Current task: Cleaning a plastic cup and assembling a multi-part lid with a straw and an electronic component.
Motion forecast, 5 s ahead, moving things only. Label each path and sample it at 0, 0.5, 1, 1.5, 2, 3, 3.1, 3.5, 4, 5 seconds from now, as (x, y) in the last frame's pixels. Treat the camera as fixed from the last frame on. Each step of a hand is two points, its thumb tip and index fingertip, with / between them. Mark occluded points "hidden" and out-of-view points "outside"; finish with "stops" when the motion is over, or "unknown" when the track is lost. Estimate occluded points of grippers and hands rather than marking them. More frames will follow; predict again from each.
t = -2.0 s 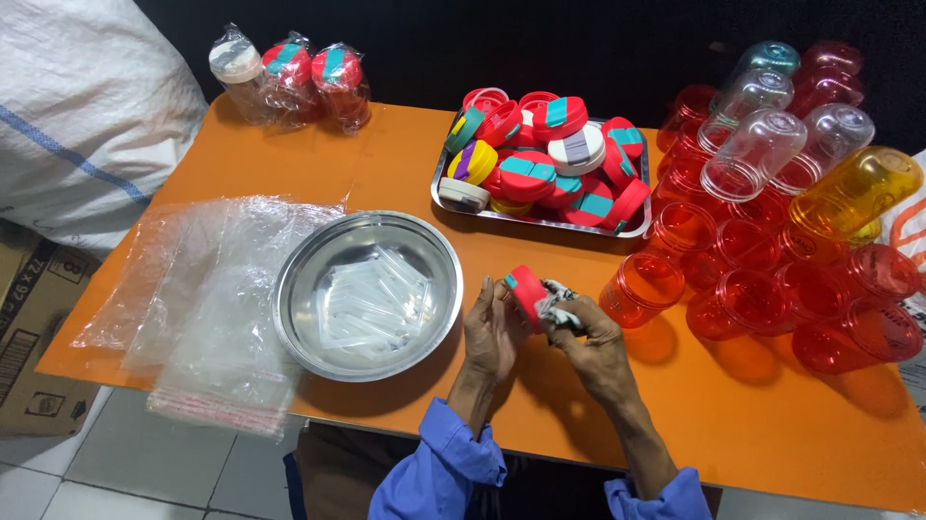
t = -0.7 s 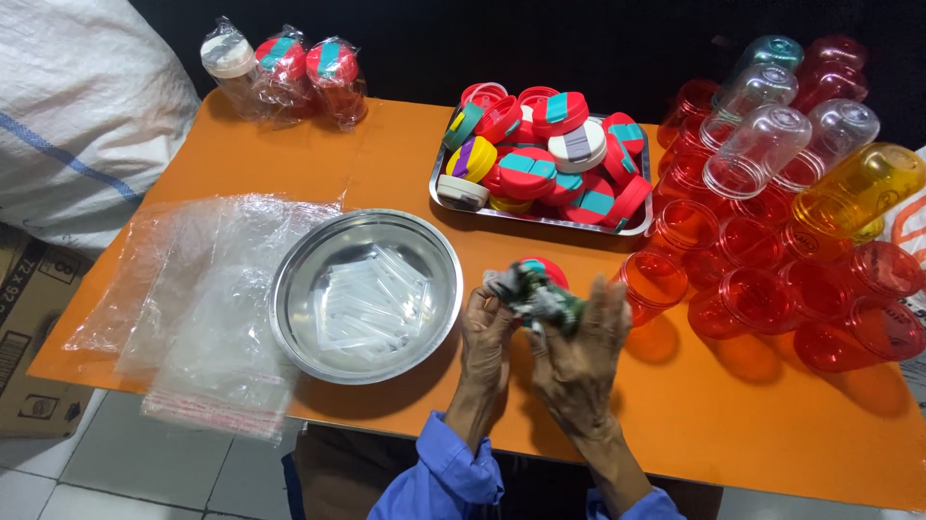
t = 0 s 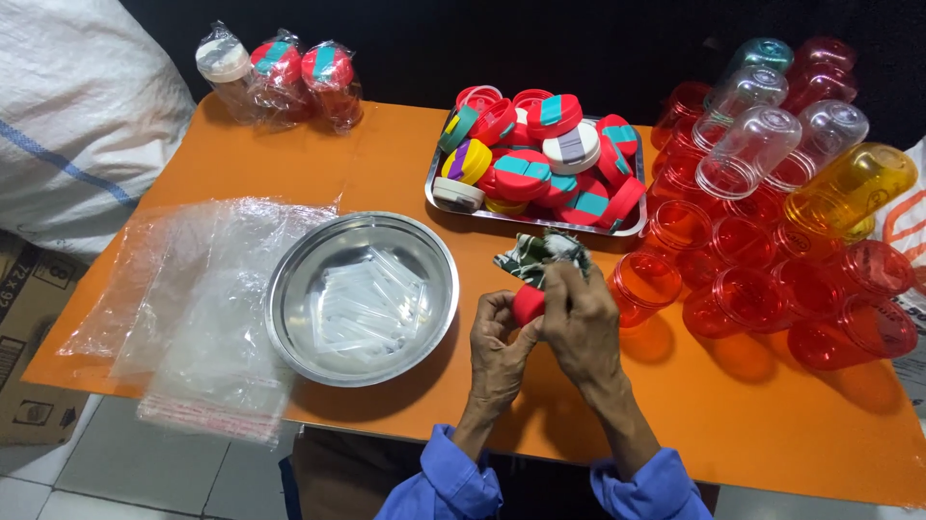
red lid with teal flip tab: (528, 303) (524, 307) (530, 312) (517, 313) (541, 327) (522, 322) (511, 312) (526, 307) (526, 310) (523, 296)
green and white patterned cloth: (541, 257) (536, 257) (545, 265) (535, 255) (528, 271) (523, 262) (528, 252) (550, 256) (551, 247) (573, 291)
left hand: (543, 315)/(521, 299) (540, 322)/(517, 304) (522, 316)/(506, 305) (511, 305)/(509, 293) (530, 302)/(533, 290) (509, 296)/(518, 294) (502, 296)/(510, 294) (497, 298)/(514, 292) (516, 309)/(519, 298) (488, 304)/(506, 293)
right hand: (545, 273)/(537, 272) (545, 279)/(538, 265) (567, 279)/(551, 298) (536, 284)/(529, 269) (538, 292)/(525, 279) (532, 291)/(523, 271) (530, 294)/(525, 266) (549, 293)/(551, 266) (540, 281)/(535, 259) (540, 335)/(565, 298)

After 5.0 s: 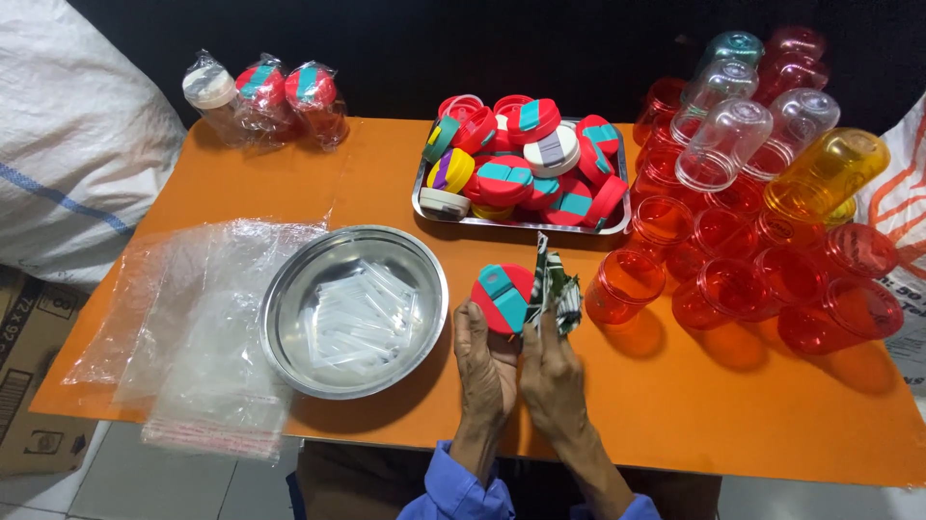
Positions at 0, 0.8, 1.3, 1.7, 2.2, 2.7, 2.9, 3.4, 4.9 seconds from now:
red lid with teal flip tab: (505, 298) (514, 308) (516, 336) (507, 315) (516, 315) (529, 322) (528, 322) (524, 327) (522, 327)
green and white patterned cloth: (554, 290) (556, 281) (522, 268) (547, 349) (689, 367) (715, 376) (720, 384) stops
left hand: (471, 308)/(489, 295) (482, 315)/(496, 301) (498, 324)/(510, 307) (471, 313)/(488, 295) (519, 331)/(508, 307) (536, 351)/(549, 329) (528, 369)/(546, 331) (526, 358)/(494, 311) (426, 398)/(429, 383)
right hand: (526, 335)/(548, 297) (546, 313)/(551, 287) (524, 295)/(513, 278) (549, 341)/(542, 363) (688, 406)/(683, 378) (712, 401)/(721, 393) (614, 396)/(619, 374) (525, 361)/(547, 314) (427, 319)/(418, 313)

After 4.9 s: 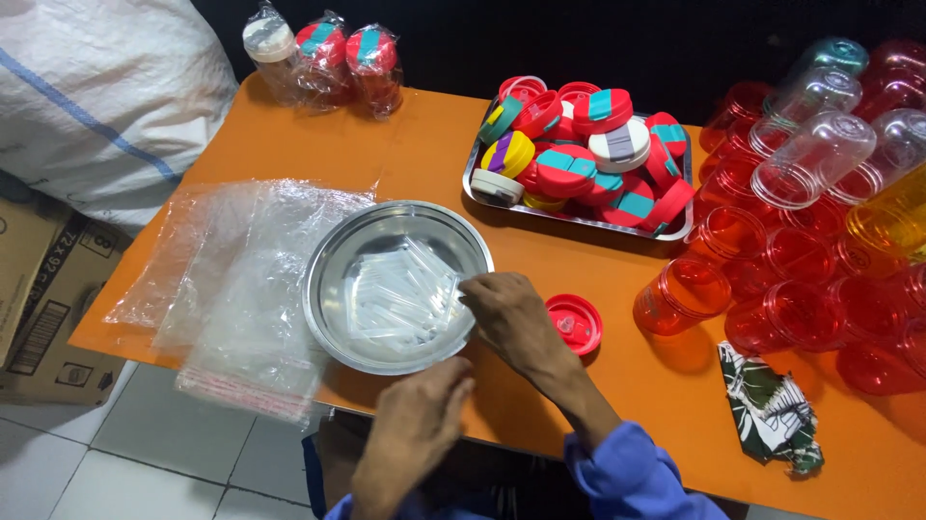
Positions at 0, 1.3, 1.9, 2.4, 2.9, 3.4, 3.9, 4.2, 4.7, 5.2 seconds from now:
short translucent straw: hidden (438, 264) (590, 289) (597, 296) (589, 303) stops
left hand: (467, 384)/(470, 370) (452, 288)/(412, 257) (580, 309)/(567, 278) (591, 356)/(572, 304) (571, 333)/(570, 317) (574, 328)/(570, 318) stops
right hand: (472, 304)/(465, 297) (466, 286)/(462, 270) (582, 306)/(576, 289) (586, 309)/(580, 299) (578, 311)/(574, 303) (576, 315)/(572, 306) (573, 312)/(570, 304) (574, 314)/(572, 305) (575, 315)/(576, 310) (572, 316)/(578, 313)

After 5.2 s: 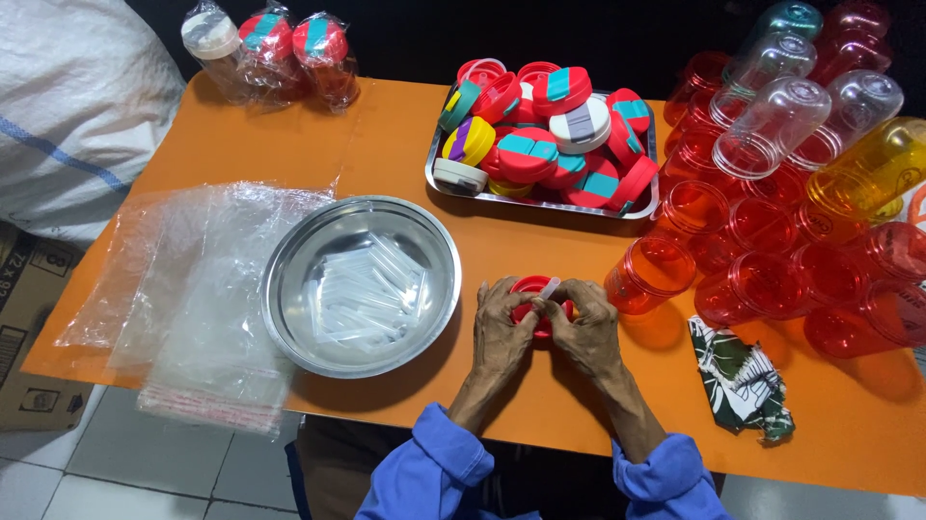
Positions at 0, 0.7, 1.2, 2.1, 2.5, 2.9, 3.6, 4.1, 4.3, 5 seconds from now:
red lid with teal flip tab: (540, 306) (540, 305) (538, 306) (538, 306) (539, 307) (539, 303) (542, 307) (535, 311) (528, 308) (527, 329)
green and white patterned cloth: (739, 378) (739, 378) (739, 378) (739, 378) (739, 378) (739, 378) (744, 370) (728, 354) (724, 360) (608, 357)
left hand: (544, 305)/(541, 302) (543, 311)/(540, 303) (545, 309)/(541, 300) (540, 310)/(541, 306) (539, 305)/(539, 301) (549, 323)/(535, 285) (566, 343)/(520, 278) (562, 344)/(515, 278) (559, 342)/(506, 276) (546, 358)/(509, 294)
right hand: (540, 300)/(545, 296) (540, 299)/(541, 290) (539, 299)/(545, 300) (534, 297)/(546, 298) (536, 298)/(545, 296) (536, 300)/(546, 283) (682, 367)/(705, 350) (722, 381)/(759, 359) (745, 405)/(745, 385) (636, 376)/(634, 357)

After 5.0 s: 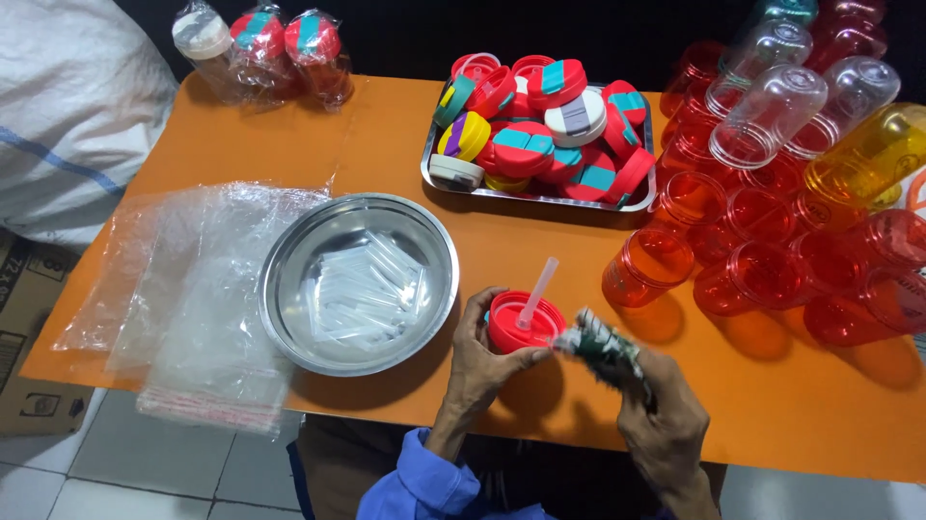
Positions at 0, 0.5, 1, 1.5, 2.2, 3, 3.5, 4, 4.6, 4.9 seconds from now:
green and white patterned cloth: (605, 351) (548, 306) (576, 285) (543, 312) (641, 288) (576, 323) (562, 319) (537, 324) (529, 336) (609, 297)
short translucent straw: (538, 292) (543, 292) (537, 310) (564, 281) (541, 304) (547, 312) (550, 317) (555, 292) (555, 301) (540, 311)
left hand: (543, 354)/(505, 290) (535, 358)/(492, 297) (534, 354)/(502, 295) (534, 348)/(499, 293) (490, 323)/(507, 294) (485, 309)/(527, 305) (481, 310)/(526, 300) (482, 312)/(526, 298) (480, 315)/(522, 304) (476, 318)/(508, 303)
right hand: (633, 370)/(632, 351) (585, 331)/(557, 312) (606, 319)/(581, 294) (580, 337)/(547, 312) (641, 305)/(642, 287) (595, 338)/(575, 314) (586, 334)/(569, 310) (577, 343)/(542, 321) (568, 350)/(537, 324) (613, 316)/(608, 307)

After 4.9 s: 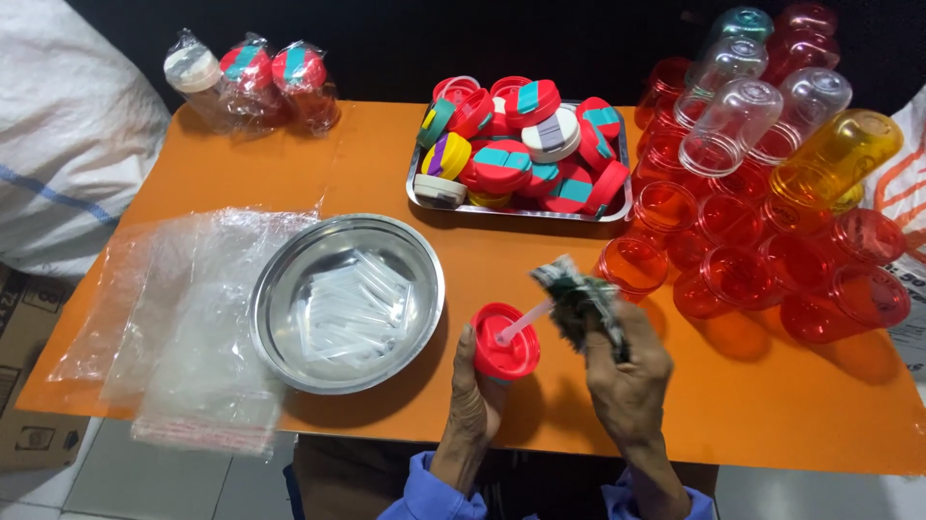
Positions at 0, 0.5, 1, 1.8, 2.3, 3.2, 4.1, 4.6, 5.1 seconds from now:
red lid with teal flip tab: (503, 342) (500, 335) (491, 330) (494, 328) (484, 324) (551, 247) (580, 270) (573, 266) (573, 264)
green and white patterned cloth: (582, 303) (564, 327) (643, 355) (702, 369) stops
short translucent straw: (525, 321) (516, 310) (508, 304) (510, 300) (503, 300) (592, 264) hidden hidden hidden
transparent red plastic cup: (629, 270) (629, 270) (629, 270) (629, 273) (571, 281) (589, 287) (580, 301) (569, 300) (556, 297)
left hand: (463, 330)/(495, 314) (458, 325)/(493, 307) (455, 317)/(484, 307) (458, 316)/(482, 304) (445, 317)/(470, 301) (588, 277)/(540, 198) (600, 314)/(579, 211) (592, 327)/(551, 241) (582, 316)/(549, 254)
right hand: (592, 322)/(588, 313) (574, 337)/(570, 311) (654, 358)/(662, 352) (591, 292)/(669, 243) (547, 305)/(602, 250) (546, 310)/(617, 246) (553, 325)/(609, 253) (575, 330)/(613, 248) (638, 301)/(653, 254)

